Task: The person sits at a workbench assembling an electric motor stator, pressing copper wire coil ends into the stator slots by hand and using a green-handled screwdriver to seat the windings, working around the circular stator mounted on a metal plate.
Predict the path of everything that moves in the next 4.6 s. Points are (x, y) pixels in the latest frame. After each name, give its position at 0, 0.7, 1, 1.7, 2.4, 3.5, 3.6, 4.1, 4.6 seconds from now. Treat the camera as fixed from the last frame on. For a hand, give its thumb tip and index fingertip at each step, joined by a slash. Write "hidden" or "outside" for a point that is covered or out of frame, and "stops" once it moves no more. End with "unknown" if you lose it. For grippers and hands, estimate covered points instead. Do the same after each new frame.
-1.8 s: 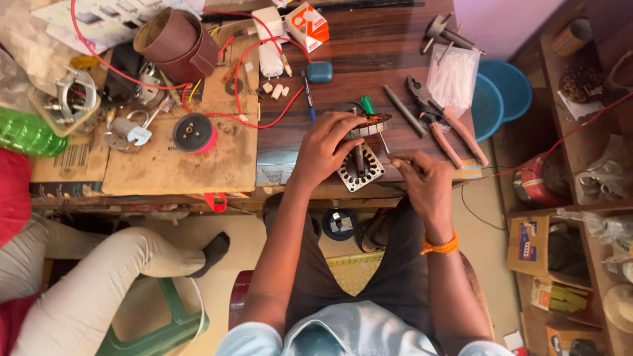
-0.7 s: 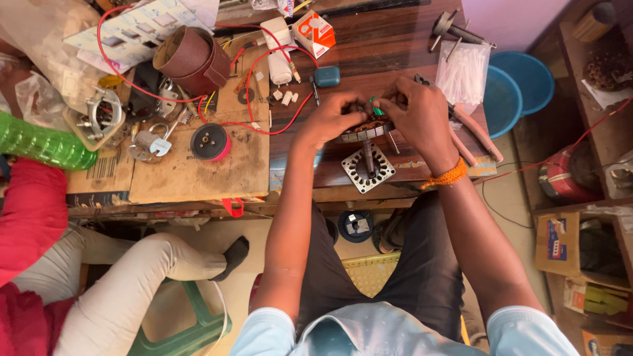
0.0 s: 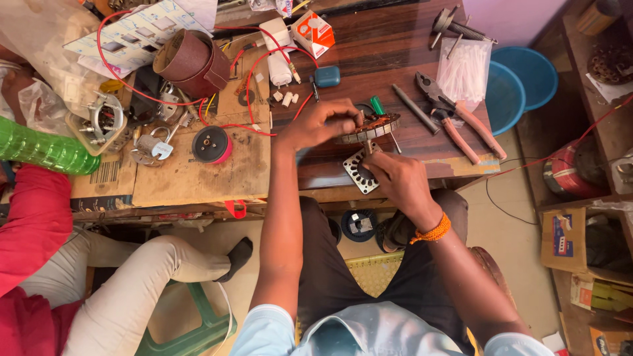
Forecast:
left hand: (361, 130)/(362, 123) (371, 143)/(357, 123) (372, 142)/(358, 123) (378, 114)/(382, 106) (368, 148)/(359, 123) (374, 138)/(359, 117) (378, 130)/(360, 109) (371, 119)/(376, 115) (362, 123)/(365, 118)
right hand: (370, 165)/(370, 162) (388, 133)/(390, 128) (385, 127)/(389, 124) (375, 108)/(384, 104) (374, 170)/(378, 166) (377, 93)/(381, 90) (373, 93)/(375, 89) (373, 127)/(378, 118) (369, 155)/(370, 149)

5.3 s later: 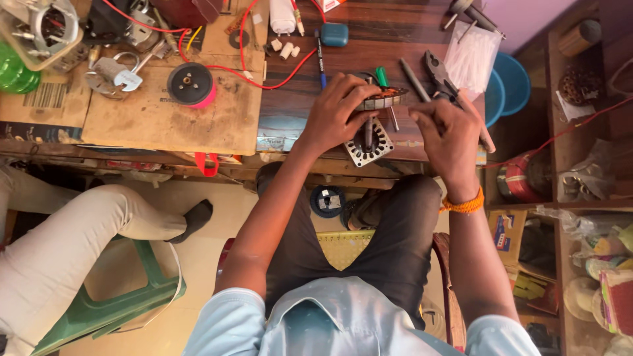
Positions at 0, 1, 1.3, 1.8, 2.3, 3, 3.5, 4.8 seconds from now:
left hand: (376, 113)/(376, 90) (381, 110)/(378, 87) (382, 110)/(378, 86) (383, 111)/(378, 86) (393, 83)/(401, 71) (371, 89)/(375, 87) (378, 117)/(374, 86) (392, 82)/(395, 69)
right hand: (417, 115)/(416, 110) (410, 95)/(411, 93) (401, 89)/(403, 89) (404, 78)/(406, 78) (393, 66)/(403, 65) (391, 106)/(397, 103) (386, 142)/(384, 139) (397, 65)/(404, 61)

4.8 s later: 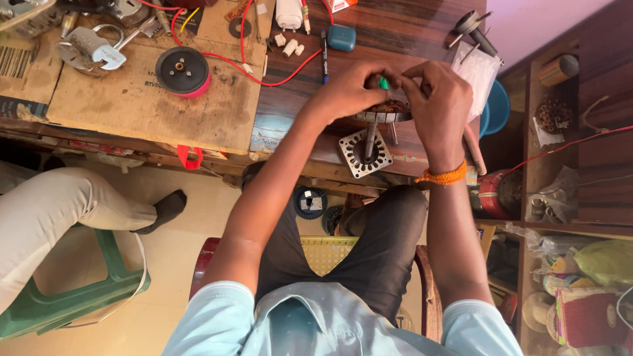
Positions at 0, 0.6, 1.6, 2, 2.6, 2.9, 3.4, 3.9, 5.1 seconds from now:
left hand: (393, 95)/(397, 82) (374, 104)/(377, 101) (375, 125)/(374, 99) (378, 125)/(375, 99) (378, 125)/(374, 99) (378, 125)/(374, 99) (379, 126)/(373, 99) (395, 97)/(388, 80) (378, 104)/(379, 101)
right hand: (402, 79)/(409, 76) (372, 135)/(376, 130) (406, 117)/(409, 117) (407, 121)/(409, 119) (403, 103)/(406, 98) (399, 100)/(404, 95) (406, 100)/(411, 98) (397, 80)/(404, 76) (374, 146)/(373, 144)

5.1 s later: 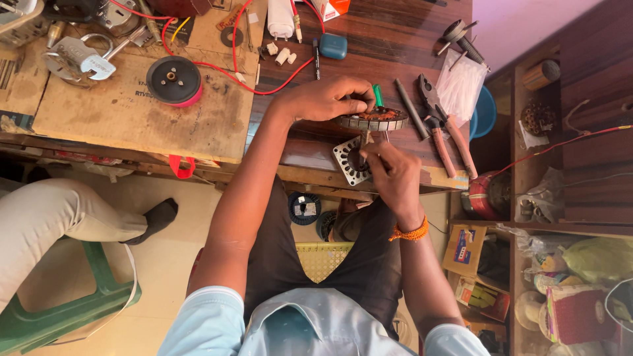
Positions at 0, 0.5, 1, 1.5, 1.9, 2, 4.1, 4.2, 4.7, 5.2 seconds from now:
round copper-wound stator: (374, 119) (374, 120) (371, 122) (372, 122) (379, 120) (377, 121) (341, 101) (345, 101) (363, 115) (359, 116)
left hand: (369, 112)/(370, 109) (372, 136)/(377, 113) (365, 134)/(373, 109) (367, 135)/(372, 111) (384, 111)/(378, 90) (383, 107)/(382, 97) (368, 93)/(370, 69) (380, 90)/(383, 65) (354, 128)/(357, 105) (357, 126)/(362, 102)
right hand: (366, 153)/(365, 151) (398, 158)/(398, 152) (388, 124)/(391, 120) (390, 107)/(395, 104) (390, 90)/(395, 87) (393, 89)/(399, 86) (325, 147)/(327, 139) (327, 147)/(328, 141) (384, 152)/(385, 145) (383, 107)/(387, 106)

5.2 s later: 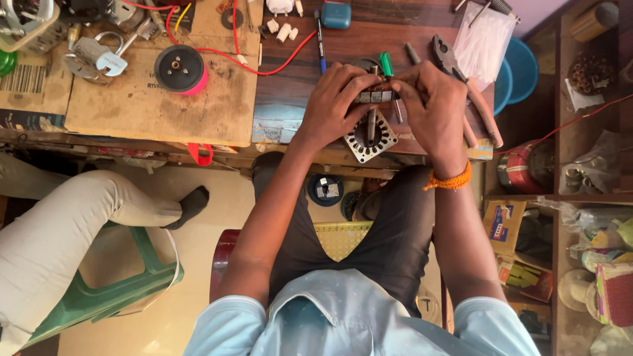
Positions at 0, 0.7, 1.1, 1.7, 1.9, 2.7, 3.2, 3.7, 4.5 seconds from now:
round copper-wound stator: (374, 94) (374, 91) (378, 89) (381, 89) (374, 90) (387, 87) (378, 87) stops
left hand: (374, 105)/(376, 79) (380, 74)/(385, 68) (369, 81)/(373, 78) (374, 104)/(371, 81) (372, 102)/(370, 79) (394, 73)/(386, 54) (369, 77)/(374, 77) (379, 112)/(374, 79) (381, 105)/(370, 76)
right hand: (399, 82)/(404, 81) (391, 69)/(404, 64) (371, 116)/(375, 113) (413, 115)/(413, 111) (407, 87)/(408, 83) (396, 50)/(401, 46) (376, 106)/(381, 97) (385, 131)/(384, 127) (399, 69)/(404, 64)

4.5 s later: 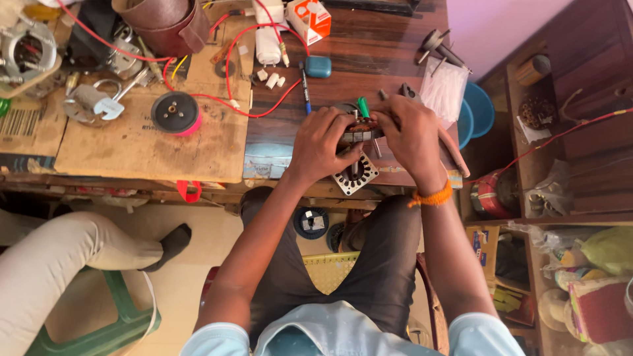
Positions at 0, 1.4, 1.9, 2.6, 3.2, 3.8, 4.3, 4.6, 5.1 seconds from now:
left hand: (362, 144)/(352, 120) (356, 152)/(349, 124) (355, 145)/(348, 124) (371, 121)/(360, 117) (354, 121)/(360, 123) (360, 148)/(352, 121) (356, 146)/(349, 122) (370, 139)/(350, 120) (356, 120)/(363, 120)
right hand: (376, 114)/(379, 110) (358, 169)/(358, 165) (395, 150)/(398, 145) (369, 104)/(376, 102) (352, 150)/(362, 145) (375, 166)/(376, 163) (382, 135)/(386, 133) (374, 106)/(377, 103) (367, 124)/(374, 118)

